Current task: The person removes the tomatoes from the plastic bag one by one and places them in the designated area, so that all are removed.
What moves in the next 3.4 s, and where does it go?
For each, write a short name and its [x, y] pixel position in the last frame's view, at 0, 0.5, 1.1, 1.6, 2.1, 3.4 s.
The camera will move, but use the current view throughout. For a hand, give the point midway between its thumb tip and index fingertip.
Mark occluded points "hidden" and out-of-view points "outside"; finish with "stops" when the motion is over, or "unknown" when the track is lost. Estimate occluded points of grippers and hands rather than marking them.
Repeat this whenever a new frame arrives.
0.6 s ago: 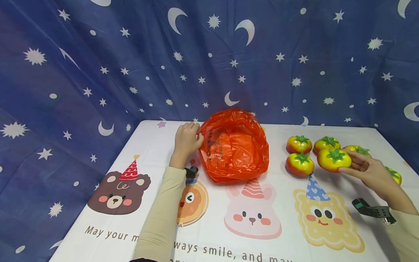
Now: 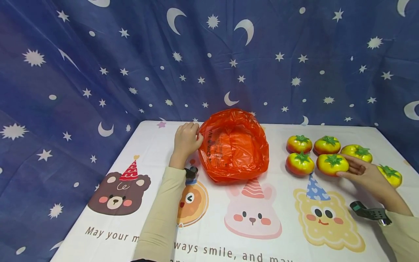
right hand: [337, 162] [337, 164] [337, 164] [339, 163] [340, 164] [343, 146]

